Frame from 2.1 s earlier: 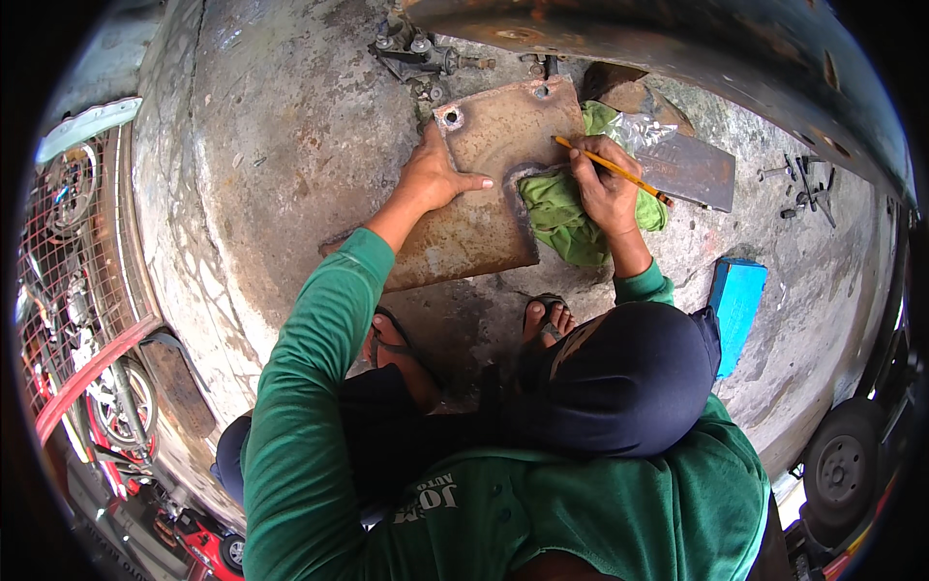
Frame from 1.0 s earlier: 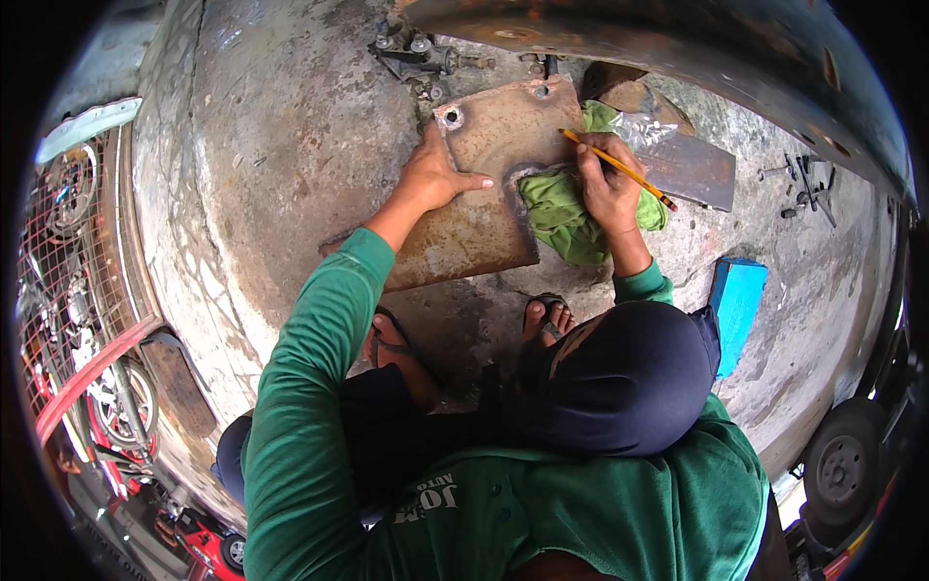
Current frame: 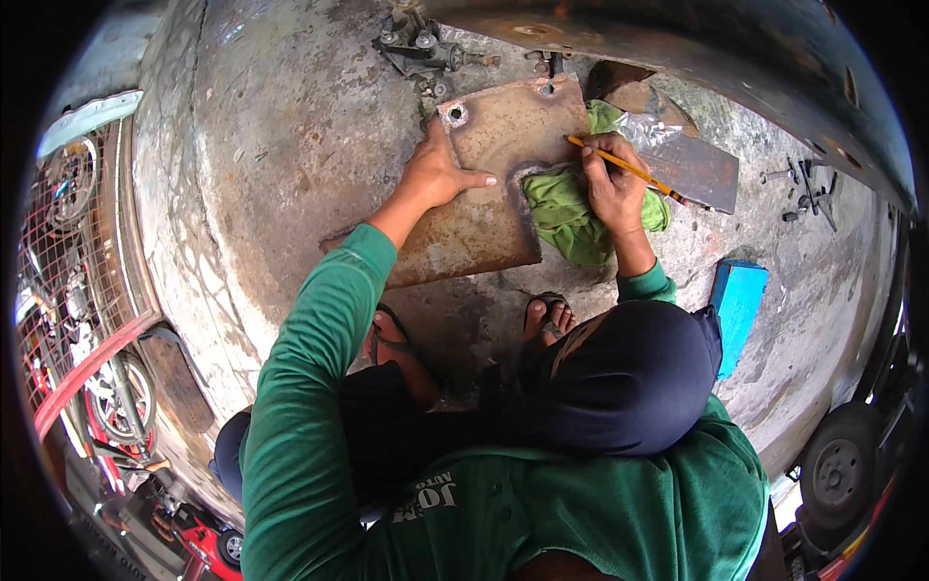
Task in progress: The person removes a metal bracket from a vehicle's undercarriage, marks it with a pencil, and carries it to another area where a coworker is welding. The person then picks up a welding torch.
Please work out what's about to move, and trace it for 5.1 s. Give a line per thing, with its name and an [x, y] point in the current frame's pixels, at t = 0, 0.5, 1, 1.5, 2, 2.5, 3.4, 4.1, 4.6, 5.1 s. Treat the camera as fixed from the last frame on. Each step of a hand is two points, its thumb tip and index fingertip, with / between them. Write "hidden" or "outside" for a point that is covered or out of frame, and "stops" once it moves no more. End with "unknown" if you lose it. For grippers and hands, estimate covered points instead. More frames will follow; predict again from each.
rusty L-shaped metal bracket plate: [489, 195] [490, 194] [489, 193] [489, 196] [491, 194] [493, 193] [493, 194] [481, 193] [491, 189] [507, 183]
yellow pencil: [626, 167] [620, 166] [620, 166] [620, 166] [620, 163] [626, 165] [622, 162] [728, 204] [785, 264] [706, 352]
left hand: [493, 180]/[438, 112] [493, 180]/[439, 113] [493, 181]/[437, 113] [492, 180]/[438, 111] [494, 180]/[440, 112] [494, 180]/[438, 111] [497, 180]/[438, 110] [486, 178]/[435, 131] [504, 181]/[474, 179] [511, 177]/[483, 169]
right hand: [590, 149]/[591, 146] [583, 147]/[583, 144] [587, 145]/[587, 144] [585, 150]/[587, 149] [585, 143]/[584, 138] [592, 144]/[592, 140] [587, 144]/[588, 142] [709, 178]/[706, 164] [768, 226]/[774, 200] [662, 324]/[663, 289]

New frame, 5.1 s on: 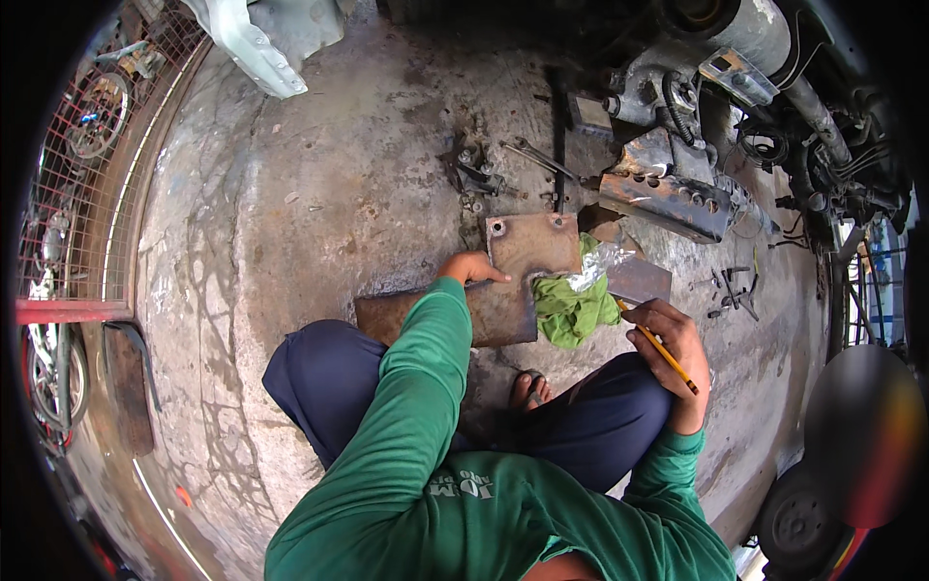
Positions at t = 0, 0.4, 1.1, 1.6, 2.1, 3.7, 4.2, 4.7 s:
rusty L-shaped metal bracket plate: [504, 286] [502, 289] [495, 287] [489, 283] [490, 285] [493, 286] [464, 282] [444, 312]
yellow pencil: [659, 347] [649, 329] [643, 317] [675, 298] [784, 393] hidden hidden hidden
left hand: [511, 281]/[484, 274] [509, 285]/[491, 274] [509, 285]/[481, 275] [497, 279]/[480, 274] [499, 278]/[480, 275] [494, 256]/[473, 274] [469, 264]/[453, 266] [462, 294]/[409, 302]
right hand: [633, 338]/[632, 318] [624, 327]/[616, 308] [617, 318]/[610, 304] [646, 294]/[642, 287] [794, 424]/[825, 361] [785, 525]/[781, 502] [557, 433]/[573, 422] [542, 503]/[536, 492]

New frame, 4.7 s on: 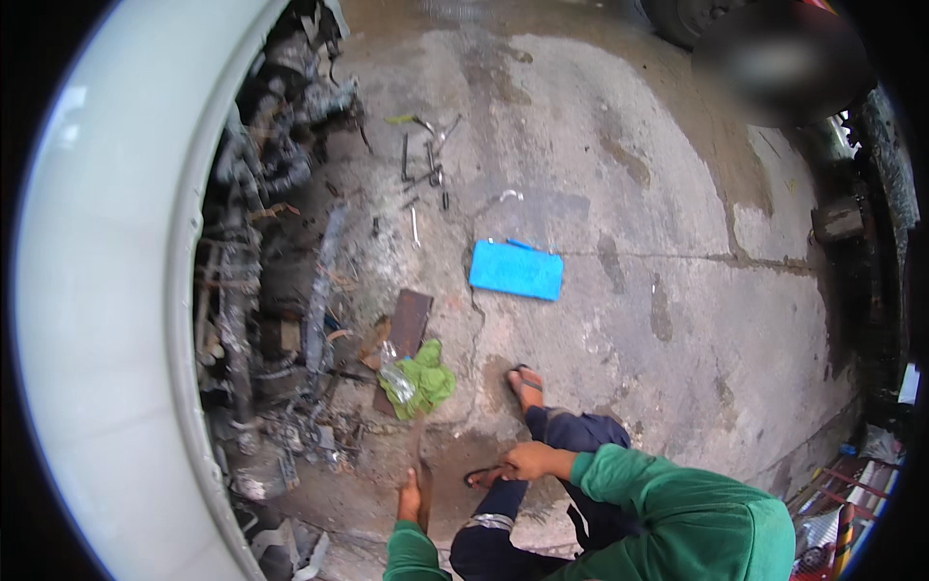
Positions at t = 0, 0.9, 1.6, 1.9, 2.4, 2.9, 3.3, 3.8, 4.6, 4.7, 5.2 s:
rusty L-shaped metal bracket plate: [421, 472] [437, 243] outside outside outside outside [260, 16] [199, 33] outside outside outside
left hand: [409, 472]/[418, 483] [427, 247]/[444, 299] outside outside outside [309, 0]/outside [256, 20]/[263, 13] [194, 31]/[201, 38] outside/[193, 4] outside outside
right hand: [506, 478]/[510, 468] [706, 322]/[704, 313] [724, 96]/[721, 98] outside outside outside outside outside outside outside outside

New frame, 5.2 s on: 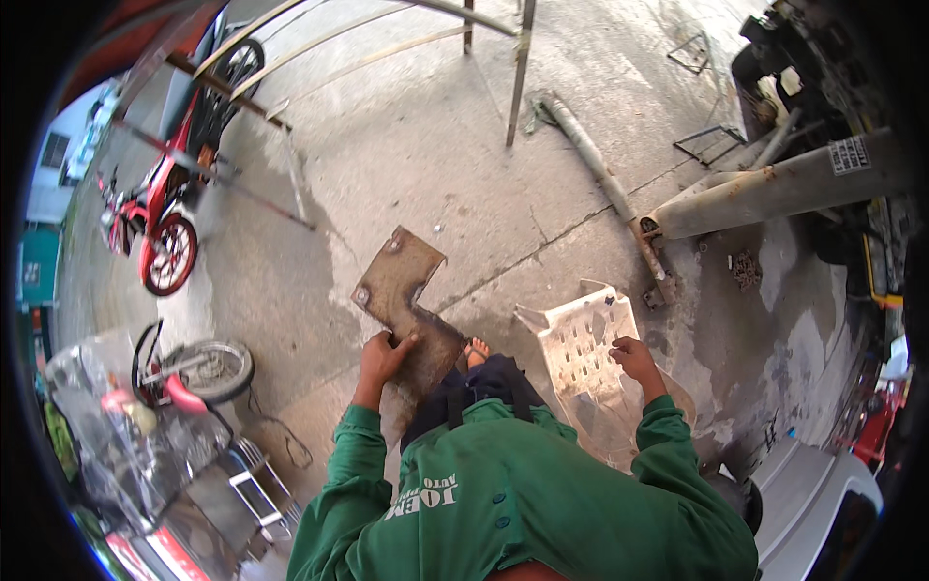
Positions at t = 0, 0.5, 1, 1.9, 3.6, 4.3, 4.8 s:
rusty L-shaped metal bracket plate: [406, 320] [435, 148] [575, 53] [588, 15] outside outside outside
left hand: [414, 336]/[393, 344] [445, 144]/[445, 160] [585, 56]/[585, 63] [594, 19]/[597, 20] outside outside outside
right hand: [610, 353]/[613, 345] [582, 329]/[587, 326] [672, 234]/[676, 237] [668, 187]/[666, 194] outside [734, 3]/[734, 4] outside

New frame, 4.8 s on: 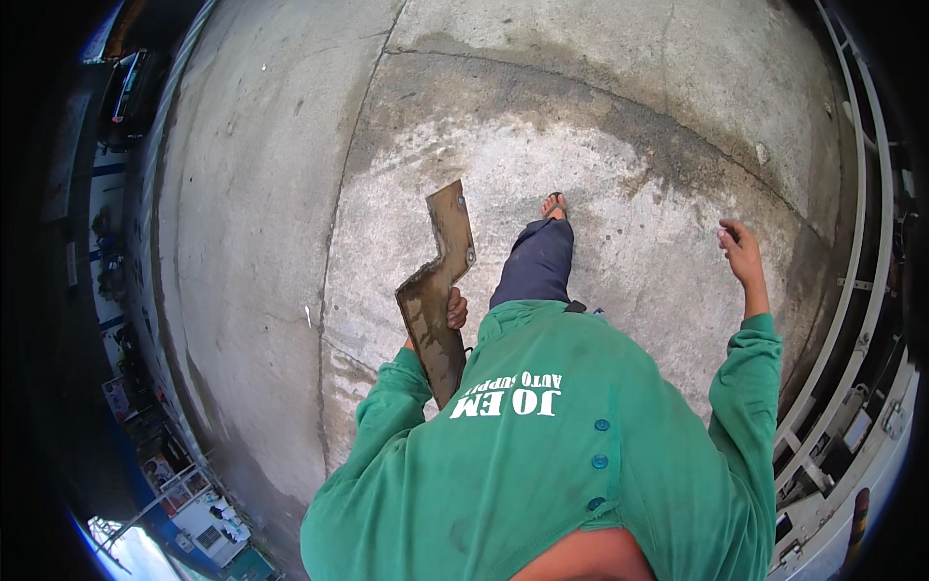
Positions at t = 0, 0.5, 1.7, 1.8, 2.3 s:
rusty L-shaped metal bracket plate: [431, 295] [487, 28] outside outside hidden
left hand: [430, 292]/[441, 310] [476, 11]/[473, 41] outside outside unknown
right hand: [713, 233]/[713, 226] [701, 136]/[700, 143] outside unknown

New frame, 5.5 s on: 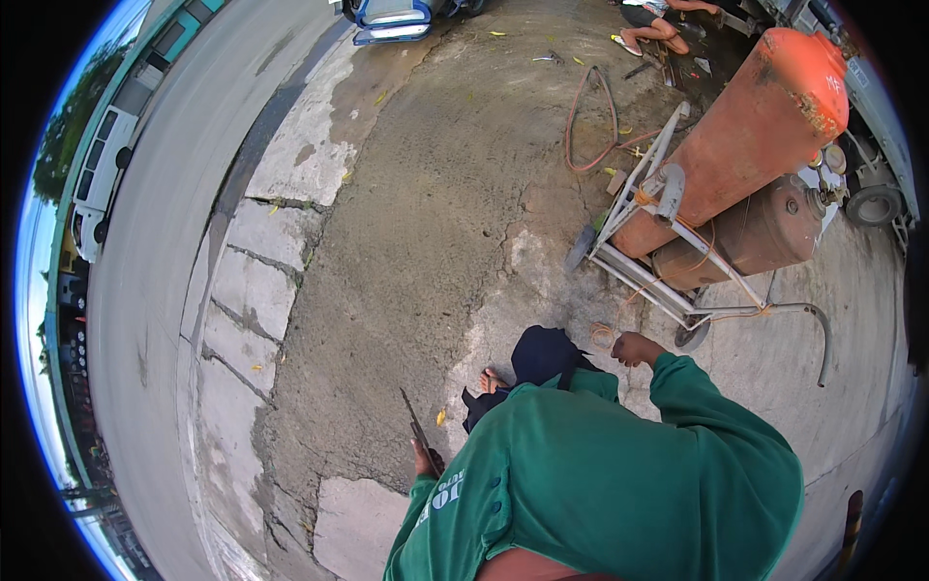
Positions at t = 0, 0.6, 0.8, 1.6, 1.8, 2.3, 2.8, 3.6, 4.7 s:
rusty L-shaped metal bracket plate: [420, 433] [393, 235] [409, 182] [518, 16] outside outside [673, 24] [667, 83] [672, 89]
left hand: [409, 439]/[429, 457] [386, 237]/[385, 263] [401, 180]/[395, 202] [516, 11]/[506, 19] outside outside [686, 25]/[678, 25] [667, 83]/[659, 79] [649, 78]/[657, 74]
right hand: [611, 356]/[617, 359] [490, 230]/[490, 230] [495, 174]/[496, 178] [556, 35]/[553, 42] [572, 29]/[566, 33] [612, 3]/[610, 8] [660, 24]/[656, 30] [659, 58]/[657, 63] [654, 59]/[651, 62]

